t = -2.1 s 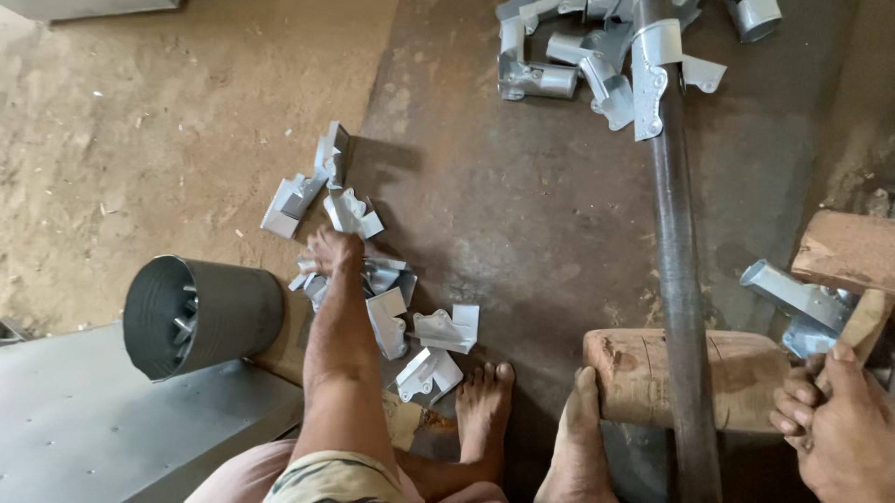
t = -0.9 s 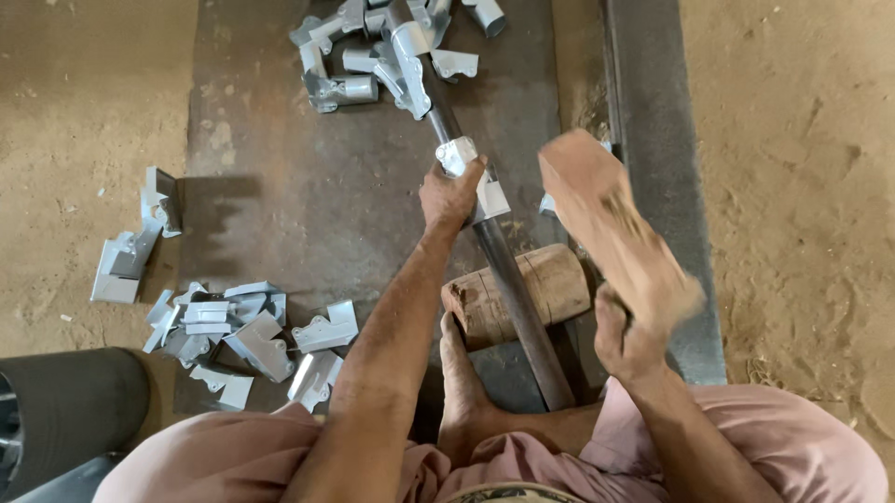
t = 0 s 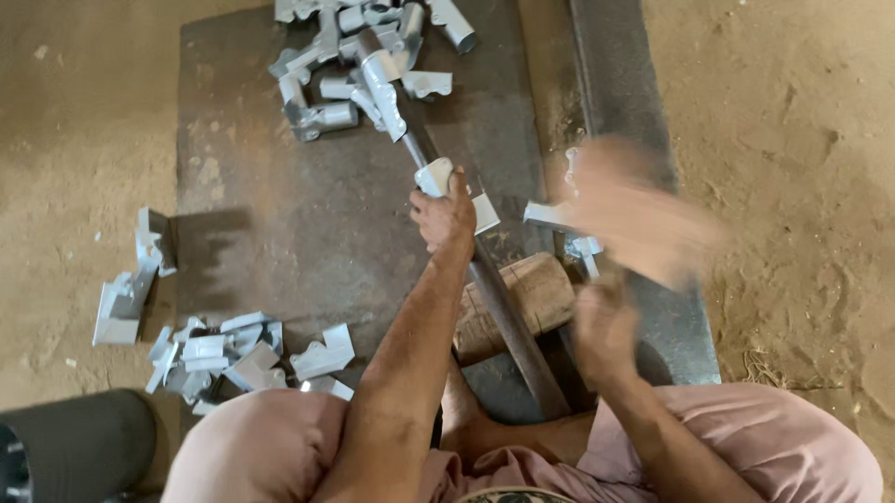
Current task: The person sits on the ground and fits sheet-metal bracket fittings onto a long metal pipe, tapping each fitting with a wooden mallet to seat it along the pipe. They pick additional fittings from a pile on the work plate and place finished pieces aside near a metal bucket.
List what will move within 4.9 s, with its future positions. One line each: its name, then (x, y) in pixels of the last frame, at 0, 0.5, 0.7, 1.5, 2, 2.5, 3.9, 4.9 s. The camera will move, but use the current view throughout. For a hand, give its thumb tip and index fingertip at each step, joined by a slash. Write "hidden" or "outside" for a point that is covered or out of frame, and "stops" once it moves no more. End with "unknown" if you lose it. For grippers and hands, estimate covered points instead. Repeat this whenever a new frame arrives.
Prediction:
wooden mallet: (632, 221) (548, 193) (619, 169) (517, 204) (567, 178) (632, 190) (585, 150) (572, 149)
sheet-metal bracket fitting: (459, 197) (446, 204) (446, 207) (442, 206) (444, 219) (436, 207) (456, 230) (447, 213)
left hand: (461, 172)/(421, 194) (447, 173)/(426, 197) (442, 172)/(438, 190) (422, 177)/(459, 187) (417, 188)/(470, 187) (438, 261)/(477, 230) (409, 172)/(424, 204) (410, 180)/(450, 187)
right hand: (597, 283)/(587, 291) (562, 263)/(561, 275) (578, 254)/(568, 268) (549, 256)/(542, 287) (553, 248)/(549, 276) (604, 226)/(592, 249) (541, 247)/(544, 242) (536, 247)/(548, 241)

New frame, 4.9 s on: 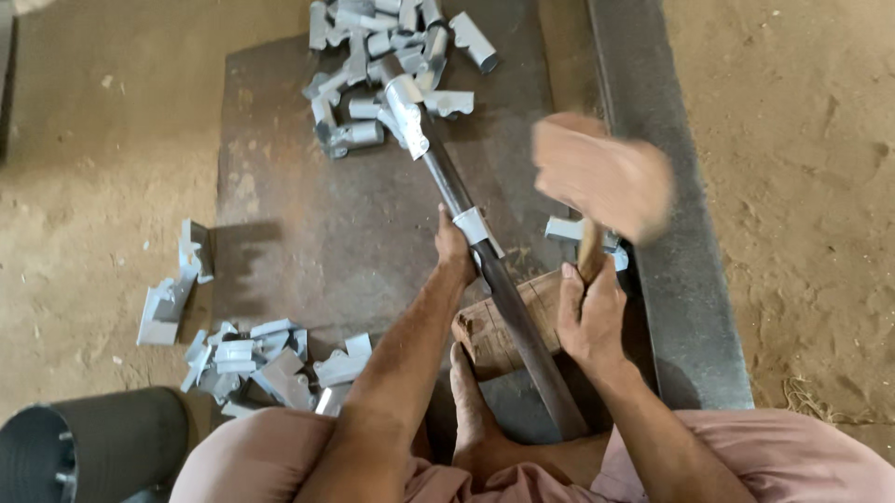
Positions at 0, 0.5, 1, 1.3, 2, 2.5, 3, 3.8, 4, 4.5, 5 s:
wooden mallet: (601, 179) (497, 205) (573, 196) (545, 220) (581, 230) (555, 229) (594, 202) (573, 290) (554, 235) (627, 202) (734, 227)
sheet-metal bracket fitting: (474, 235) (480, 238) (480, 243) (443, 157) (405, 108) stops
sheet-metal bracket fitting: (196, 249) (196, 249) (196, 249) (196, 249) (196, 249) (210, 218) (475, 230) (476, 215) (477, 214) (478, 226) (474, 233)
left hand: (439, 201)/(479, 209) (475, 199)/(494, 199) (455, 225)/(502, 249) (432, 156)/(447, 168) (227, 266)/(210, 263) (184, 216)/(180, 218) (467, 189)/(447, 142) (476, 194)/(458, 206) (477, 194)/(445, 203) (475, 193)/(449, 216) (466, 196)/(454, 219)
right hand: (561, 275)/(574, 269) (540, 277)/(557, 276) (570, 277)/(580, 288) (560, 287)/(562, 290) (586, 291)/(595, 290) (568, 306)/(580, 297) (579, 288)/(593, 295) (570, 332)/(567, 315) (569, 301)/(585, 305) (608, 293)/(609, 301) (658, 289)/(621, 297)

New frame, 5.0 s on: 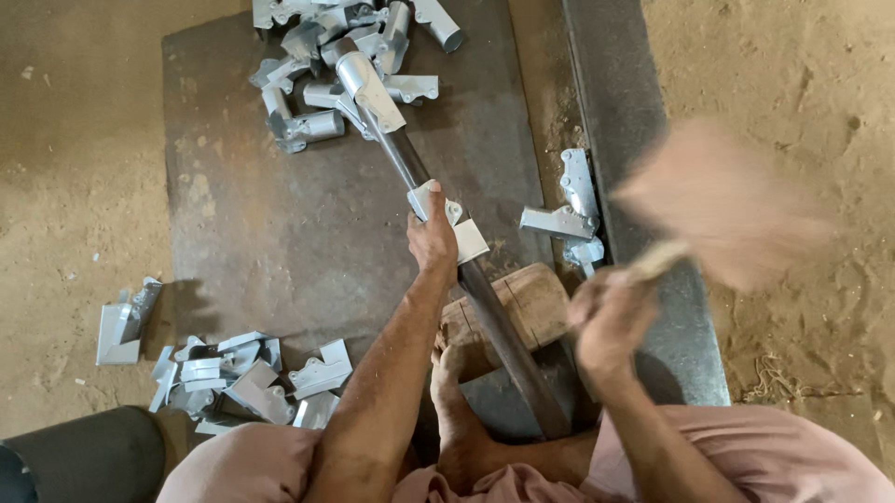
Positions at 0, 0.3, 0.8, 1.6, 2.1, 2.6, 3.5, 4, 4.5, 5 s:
wooden mallet: (720, 205) (683, 168) (519, 223) (618, 178) (649, 210) (632, 206) (530, 174) (606, 170) (497, 189) (614, 192)
sheet-metal bracket fitting: (449, 222) (446, 224) (443, 226) (445, 240) (444, 245) (403, 268) (453, 242) (451, 242) (446, 238) (445, 228)
left hand: (437, 184)/(427, 209) (429, 187)/(443, 205) (418, 196)/(447, 210) (405, 213)/(458, 209) (469, 285)/(470, 223) (409, 261)/(401, 214) (404, 187)/(420, 213) (396, 189)/(422, 215) (396, 194)/(430, 197) (432, 198)/(453, 198)
right hand: (643, 275)/(605, 285) (620, 254)/(599, 274) (553, 272)/(546, 306) (595, 244)/(579, 278) (620, 242)/(603, 265) (597, 247)/(591, 268) (533, 266)/(533, 274) (552, 258)/(557, 243) (516, 272)/(524, 276) (547, 265)/(552, 256)

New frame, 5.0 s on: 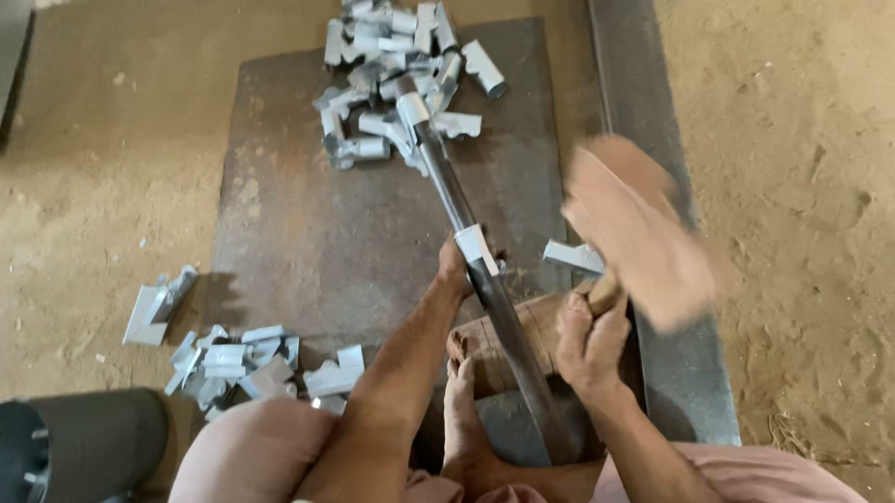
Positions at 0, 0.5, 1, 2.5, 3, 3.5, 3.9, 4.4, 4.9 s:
wooden mallet: (640, 232) (517, 218) (527, 259) (579, 212) (576, 309) (532, 274) (572, 253) (607, 229) (735, 237)
sheet-metal bracket fitting: (475, 253) (476, 255) (437, 169) (424, 140) stops
sheet-metal bracket fitting: (334, 372) (334, 372) hidden (476, 262) (472, 235) (470, 231) (479, 235) (486, 242) (483, 242)
left hand: (465, 225)/(485, 227) (456, 219)/(488, 232) (436, 155)/(435, 163) (479, 226)/(489, 185) (484, 216)/(467, 221) (485, 215)/(461, 220) (488, 214)/(449, 216) (483, 214)/(449, 237) (479, 213)/(460, 231)
right hand: (573, 292)/(577, 286) (534, 306)/(536, 316) (537, 321)/(546, 307) (581, 301)/(589, 308) (563, 337)/(567, 318) (553, 320)/(570, 318) (582, 302)/(597, 302) (607, 303)/(607, 312) (640, 290)/(622, 300)

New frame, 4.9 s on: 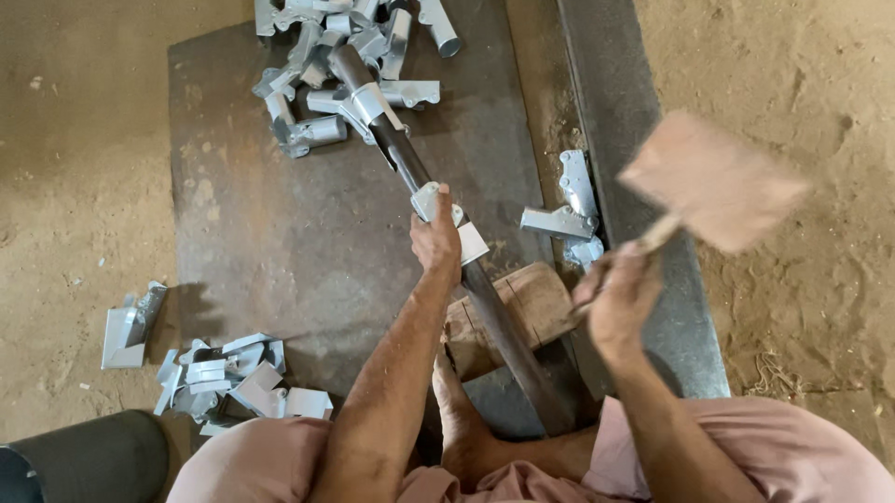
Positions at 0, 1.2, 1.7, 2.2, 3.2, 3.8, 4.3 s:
wooden mallet: (713, 183) (568, 188) (510, 233) (650, 166) (534, 174) (514, 197) (552, 173)
sheet-metal bracket fitting: (450, 222) (442, 232) (445, 244) (433, 221) (458, 240) (453, 244) (450, 240)
left hand: (445, 188)/(430, 207) (418, 202)/(462, 196) (424, 206)/(474, 203) (456, 268)/(481, 254) (416, 191)/(415, 215) (405, 197)/(429, 218) (401, 198)/(437, 207)
right hand: (620, 249)/(603, 260) (567, 246)/(562, 285) (537, 269)/(545, 302) (613, 226)/(634, 243) (541, 279)/(543, 267) (525, 270)/(530, 284) (531, 263)/(536, 268)

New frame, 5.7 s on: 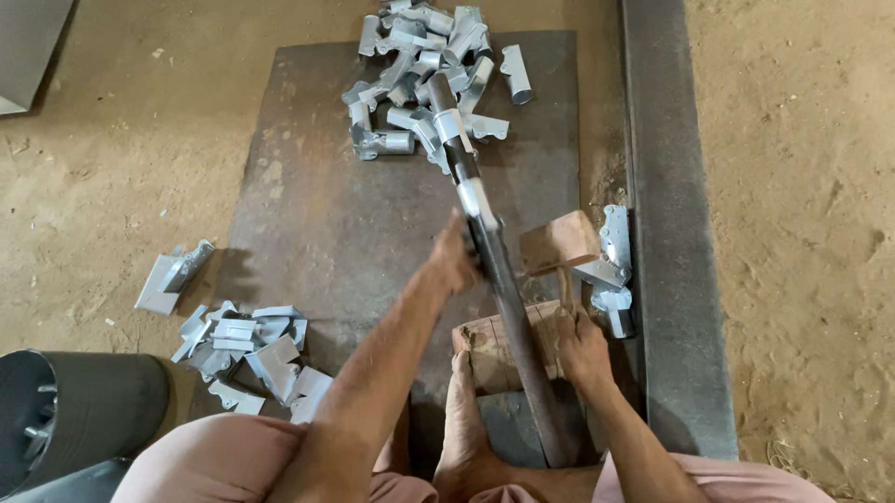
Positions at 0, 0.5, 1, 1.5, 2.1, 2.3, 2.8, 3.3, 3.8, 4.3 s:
wooden mallet: (559, 245) (550, 249) (552, 251) (580, 219) (568, 248) (590, 296) (554, 253) (607, 243) (724, 252) (567, 252)
sheet-metal bracket fitting: (475, 207) (465, 173) (455, 140) (445, 107) stops
sheet-metal bracket fitting: hidden hidden (301, 322) (422, 172) (488, 221) (491, 220) (489, 222) (496, 243) (491, 246) (487, 245)
left hand: (455, 210)/(494, 234) (383, 132)/(381, 130) (303, 298)/(310, 293) (397, 187)/(403, 170) (495, 198)/(459, 184) (500, 203)/(472, 202) (499, 209)/(467, 209) (502, 213)/(471, 234) (495, 214)/(479, 231) (484, 216)/(497, 230)
right hand: (566, 312)/(566, 318) (558, 317)/(565, 325) (558, 317)/(573, 326) (573, 292)/(569, 315) (579, 307)/(591, 305) (576, 329)/(574, 306) (563, 311)/(582, 321) (603, 311)/(609, 322) (639, 304)/(613, 309) (584, 303)/(577, 323)

